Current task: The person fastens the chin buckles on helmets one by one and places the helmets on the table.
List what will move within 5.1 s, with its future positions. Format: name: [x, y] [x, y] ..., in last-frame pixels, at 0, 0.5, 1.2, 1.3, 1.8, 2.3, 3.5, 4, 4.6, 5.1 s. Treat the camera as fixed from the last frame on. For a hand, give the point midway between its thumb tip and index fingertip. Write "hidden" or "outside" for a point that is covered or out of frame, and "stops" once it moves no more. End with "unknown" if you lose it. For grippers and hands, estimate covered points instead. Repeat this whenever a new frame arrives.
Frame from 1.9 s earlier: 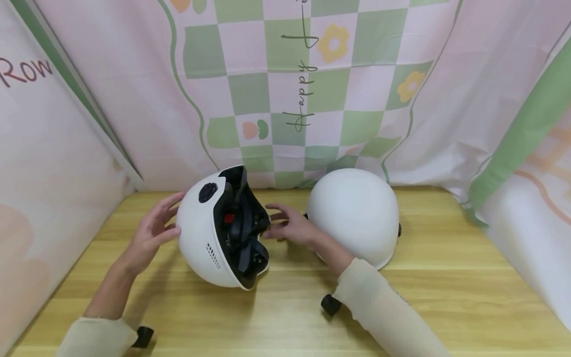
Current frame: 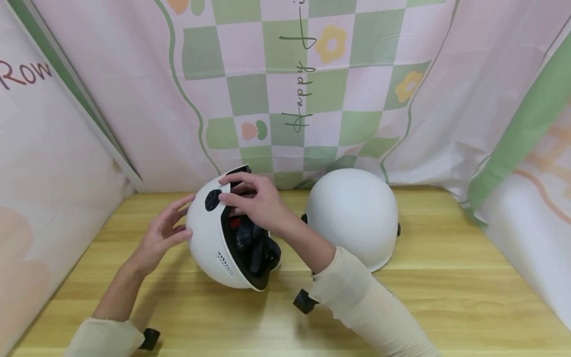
left hand: [206, 213] [203, 207] [201, 205] [201, 206] [200, 209] [200, 208] [208, 215] [210, 215] [216, 218] [218, 216]
right hand: [232, 190] [249, 179] [282, 178] [284, 180] [291, 190] [292, 195] [283, 200] [281, 207] stops

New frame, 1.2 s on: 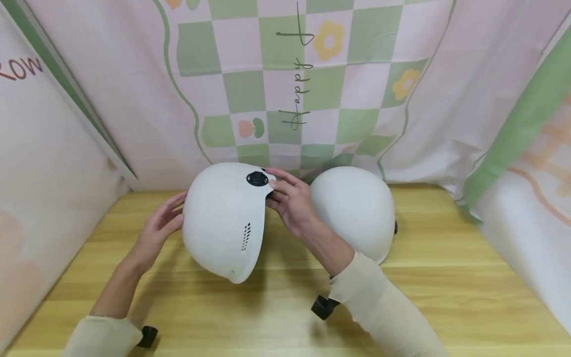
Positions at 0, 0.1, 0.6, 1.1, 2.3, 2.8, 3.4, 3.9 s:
white helmet: [227, 221] [227, 220] [231, 219] [231, 222] [237, 228] stops
left hand: [197, 204] [197, 205] [196, 208] [196, 207] [205, 214] [206, 214] [213, 217] [215, 215]
right hand: [279, 176] [282, 178] [289, 188] [290, 193] [281, 198] [279, 205] stops

